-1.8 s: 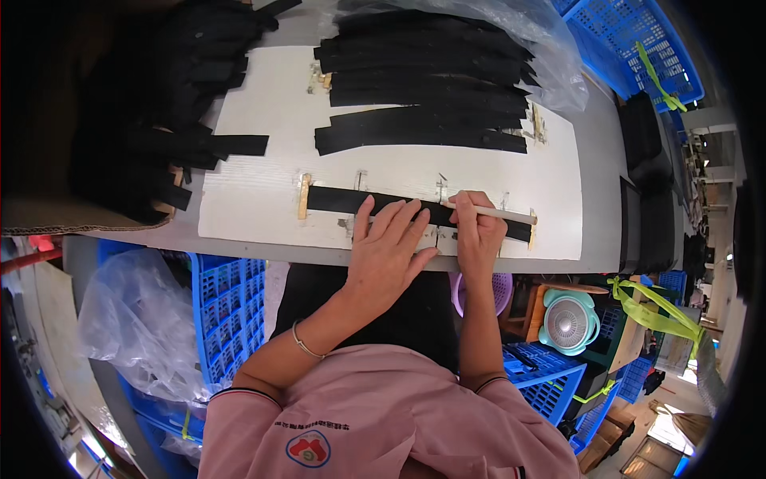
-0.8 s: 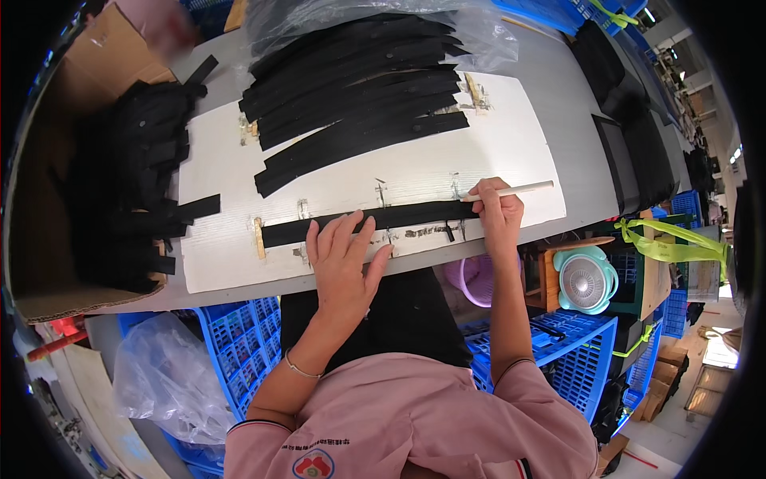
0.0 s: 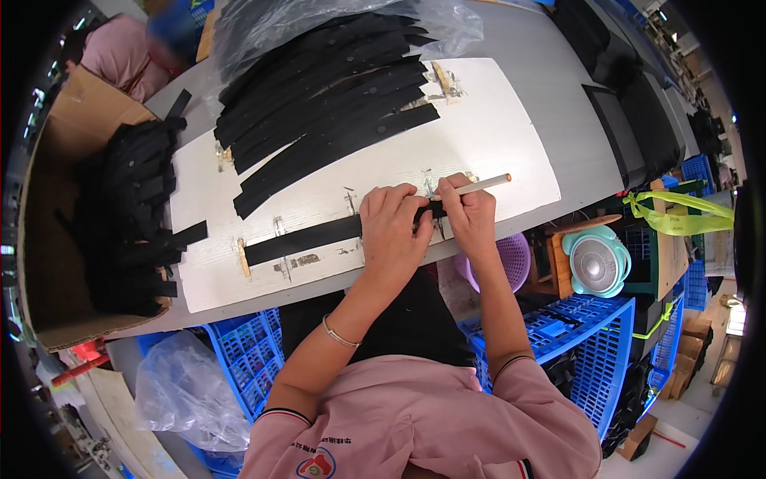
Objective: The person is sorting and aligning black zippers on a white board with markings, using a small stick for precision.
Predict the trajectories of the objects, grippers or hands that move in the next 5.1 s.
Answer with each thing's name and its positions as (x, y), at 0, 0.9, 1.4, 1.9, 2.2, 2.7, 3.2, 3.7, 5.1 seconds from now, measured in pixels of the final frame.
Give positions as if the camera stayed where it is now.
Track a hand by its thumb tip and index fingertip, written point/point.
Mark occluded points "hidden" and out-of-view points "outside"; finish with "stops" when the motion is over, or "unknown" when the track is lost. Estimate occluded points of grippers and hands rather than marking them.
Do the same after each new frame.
white marking pencil: (470, 188) (481, 189) (491, 185) (490, 193) (431, 199) (449, 187) (400, 259) (486, 234) (332, 224)
black zipper: (359, 226) (354, 224) (339, 149) stops
black zipper: (156, 247) (156, 247) (156, 247) (156, 247) (157, 253) (182, 272) (281, 245) (345, 228) (305, 245)
left hand: (425, 216)/(422, 205) (422, 224)/(421, 196) (375, 144)/(356, 108) (208, 258)/(182, 245) (188, 260)/(162, 248) (224, 256)/(214, 248) (364, 255)/(340, 219) (343, 274)/(309, 237) (327, 277)/(282, 244)
right hand: (443, 184)/(439, 189) (454, 189)/(451, 205) (465, 180)/(457, 195) (461, 171)/(448, 164) (405, 174)/(400, 164) (419, 167)/(408, 162) (386, 243)/(390, 216) (468, 221)/(471, 199) (300, 229)/(303, 227)

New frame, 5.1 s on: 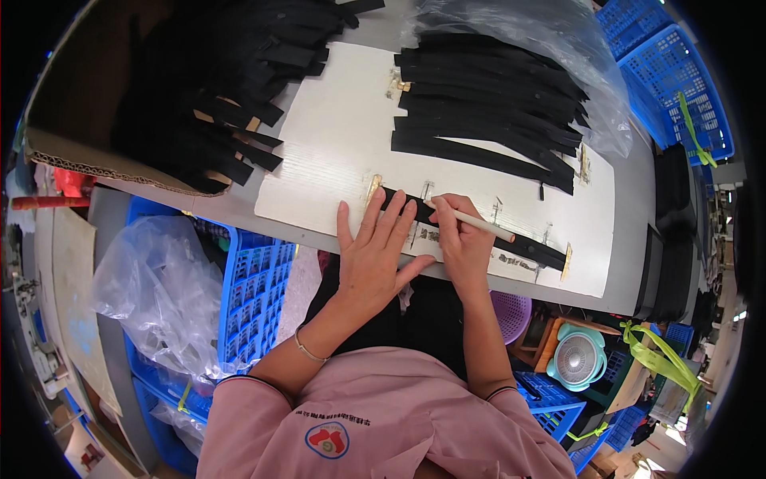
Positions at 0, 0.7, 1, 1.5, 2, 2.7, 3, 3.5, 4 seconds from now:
white marking pencil: (469, 219) (467, 223) (499, 238) (530, 243) (530, 245) (563, 261) (577, 259) (573, 255) (572, 249)
black zipper: (476, 231) (478, 229) (480, 226) (490, 231) (488, 232) (492, 232) (508, 238) (510, 243) (525, 243)
left hand: (426, 259)/(410, 206) (427, 259)/(411, 204) (424, 260)/(407, 206) (441, 266)/(432, 209) (467, 276)/(470, 235) (462, 272)/(466, 234) (476, 274)/(481, 237) (524, 262)/(529, 241) (525, 261)/(520, 237)
right hand: (438, 205)/(435, 203) (435, 212)/(429, 216) (474, 221)/(460, 225) (512, 223)/(500, 228) (509, 226)/(497, 231) (545, 244)/(530, 250) (566, 243)/(551, 246) (564, 240)/(549, 241) (568, 237)/(549, 237)

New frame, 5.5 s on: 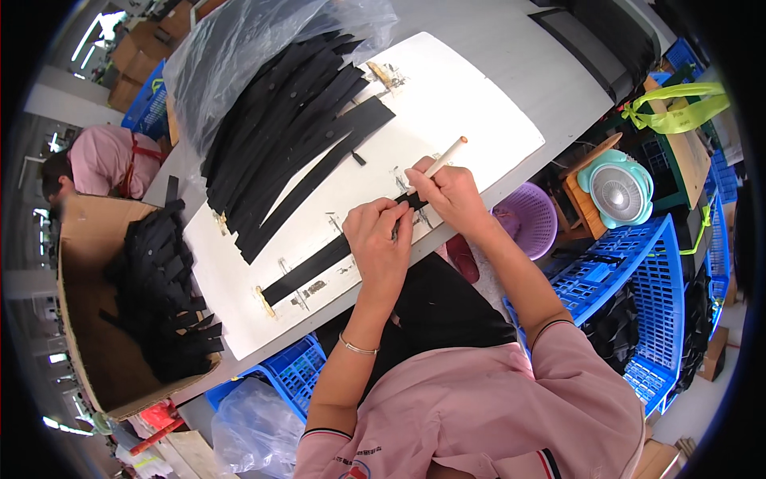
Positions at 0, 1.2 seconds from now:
white marking pencil: (438, 163) (466, 164)
stack of black zippers: (278, 125) (264, 116)
left hand: (408, 213)/(404, 208) (319, 98)/(279, 72)
right hand: (409, 176)/(416, 183) (440, 166)/(441, 187)

